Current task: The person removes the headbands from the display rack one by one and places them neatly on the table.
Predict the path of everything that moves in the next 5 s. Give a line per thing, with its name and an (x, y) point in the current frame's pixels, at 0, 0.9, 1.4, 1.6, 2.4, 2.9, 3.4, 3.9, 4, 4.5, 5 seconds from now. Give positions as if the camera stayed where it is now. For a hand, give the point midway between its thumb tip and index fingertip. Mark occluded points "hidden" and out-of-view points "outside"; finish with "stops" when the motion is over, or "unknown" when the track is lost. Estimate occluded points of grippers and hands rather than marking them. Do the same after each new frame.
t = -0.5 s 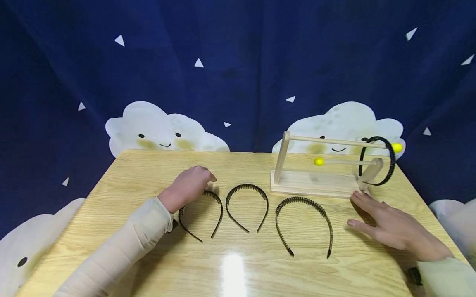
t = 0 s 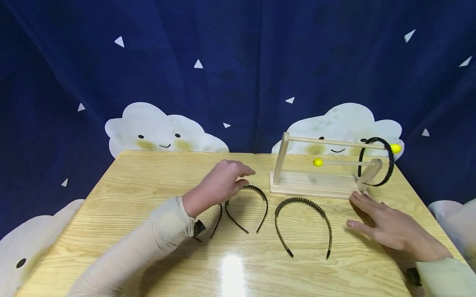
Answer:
black toothed headband with rhinestones: (376, 161) (376, 161) (376, 161) (376, 161) (376, 161) (372, 159) (375, 154) (382, 149) (383, 148) (386, 146) (385, 142)
left hand: (253, 178) (350, 179) (381, 182) (387, 181) (393, 178) (389, 175) (389, 173) (397, 171) (397, 171) (401, 169) (397, 163)

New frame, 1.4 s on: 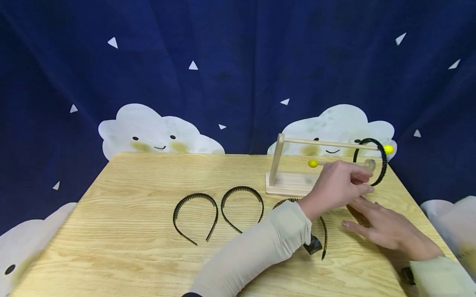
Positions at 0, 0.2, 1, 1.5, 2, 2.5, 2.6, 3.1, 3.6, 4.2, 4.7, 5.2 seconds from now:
black toothed headband with rhinestones: (370, 162) (370, 162) (370, 162) (366, 159) (369, 155) (376, 150) (376, 149) (379, 147) (378, 142) (385, 132) (389, 123) (394, 123)
left hand: (374, 182) (380, 181) (386, 178) (382, 175) (382, 174) (390, 172) (390, 171) (394, 169) (390, 163) (395, 151) (399, 146) (401, 151)

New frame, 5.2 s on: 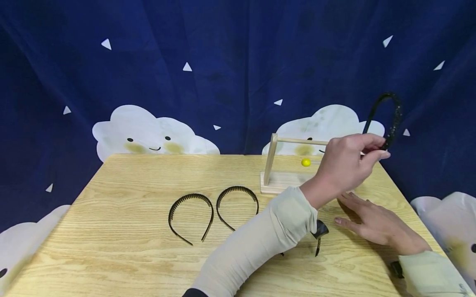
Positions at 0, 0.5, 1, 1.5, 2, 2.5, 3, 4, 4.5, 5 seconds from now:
black toothed headband with rhinestones: (382, 123) (375, 134) (360, 152) (341, 179) (318, 206) (301, 228) (284, 246) (257, 266) (250, 268) (248, 268)
left hand: (388, 150) (379, 164) (359, 182) (334, 206) (304, 230) (281, 252) (261, 273) outside outside outside

